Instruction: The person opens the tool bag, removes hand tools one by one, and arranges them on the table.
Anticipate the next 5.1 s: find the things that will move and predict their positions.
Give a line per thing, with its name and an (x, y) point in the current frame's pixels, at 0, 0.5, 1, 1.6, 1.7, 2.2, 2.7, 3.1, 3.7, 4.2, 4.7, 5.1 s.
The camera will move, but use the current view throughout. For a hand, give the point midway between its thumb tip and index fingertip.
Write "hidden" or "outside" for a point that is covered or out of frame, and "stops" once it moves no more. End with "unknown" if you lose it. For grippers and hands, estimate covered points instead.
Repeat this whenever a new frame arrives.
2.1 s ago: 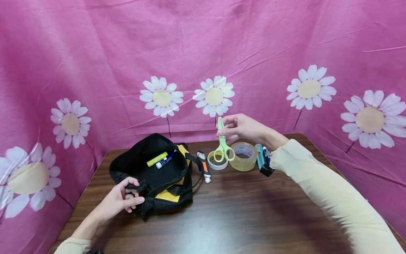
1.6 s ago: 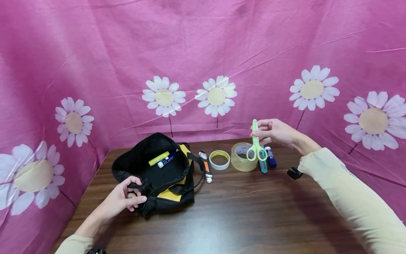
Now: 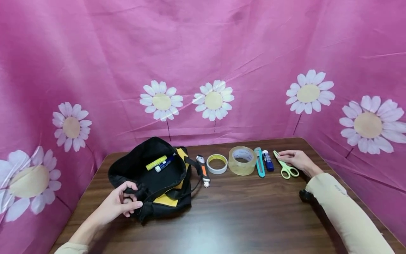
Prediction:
blue glue stick with white end: (163, 165) (163, 165) (163, 165) (163, 165) (163, 165) (163, 165) (163, 165) (163, 165) (163, 165) (163, 165) (154, 172) (153, 177)
right hand: (285, 157) (283, 156) (283, 156) (280, 150) (275, 145) (222, 135) (173, 140) (151, 156) (155, 160) (162, 160) (161, 172) (160, 176)

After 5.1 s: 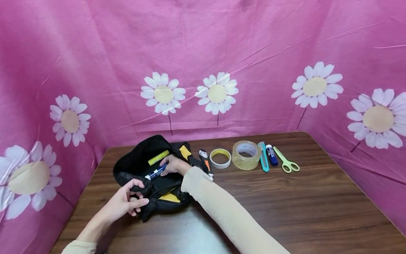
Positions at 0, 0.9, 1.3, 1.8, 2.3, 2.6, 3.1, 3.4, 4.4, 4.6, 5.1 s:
blue glue stick with white end: (156, 173) (152, 169) (140, 168) (148, 160) (180, 140) (198, 132) (228, 124) (248, 122) (286, 140) (288, 145) (290, 149)
right hand: (162, 172) (157, 174) (144, 171) (152, 162) (185, 143) (204, 137) (235, 127) (256, 126) (294, 144) (297, 149) (299, 151)

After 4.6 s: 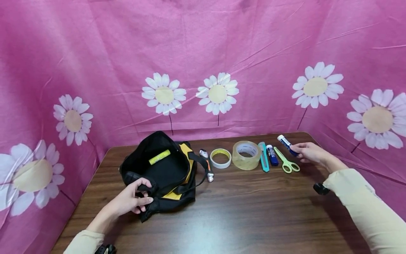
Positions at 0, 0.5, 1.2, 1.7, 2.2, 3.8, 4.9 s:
right hand: (297, 149) (299, 151) (297, 154) (297, 153) (305, 145) (175, 128) (156, 152)

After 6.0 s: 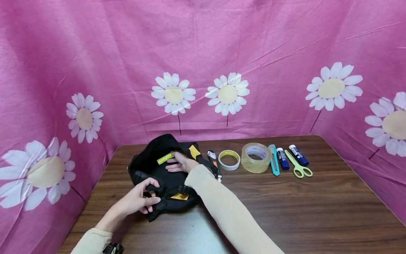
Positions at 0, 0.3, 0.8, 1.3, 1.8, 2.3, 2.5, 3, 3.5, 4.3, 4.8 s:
yellow glue stick: (166, 158) (163, 161) (161, 171) (159, 170) (160, 167) (168, 165) (179, 156) (226, 136) (283, 135) (294, 153) (291, 158)
right hand: (172, 157) (171, 159) (167, 168) (166, 167) (165, 160) (172, 154) (186, 146) (235, 125) (288, 121) (297, 145) (294, 149)

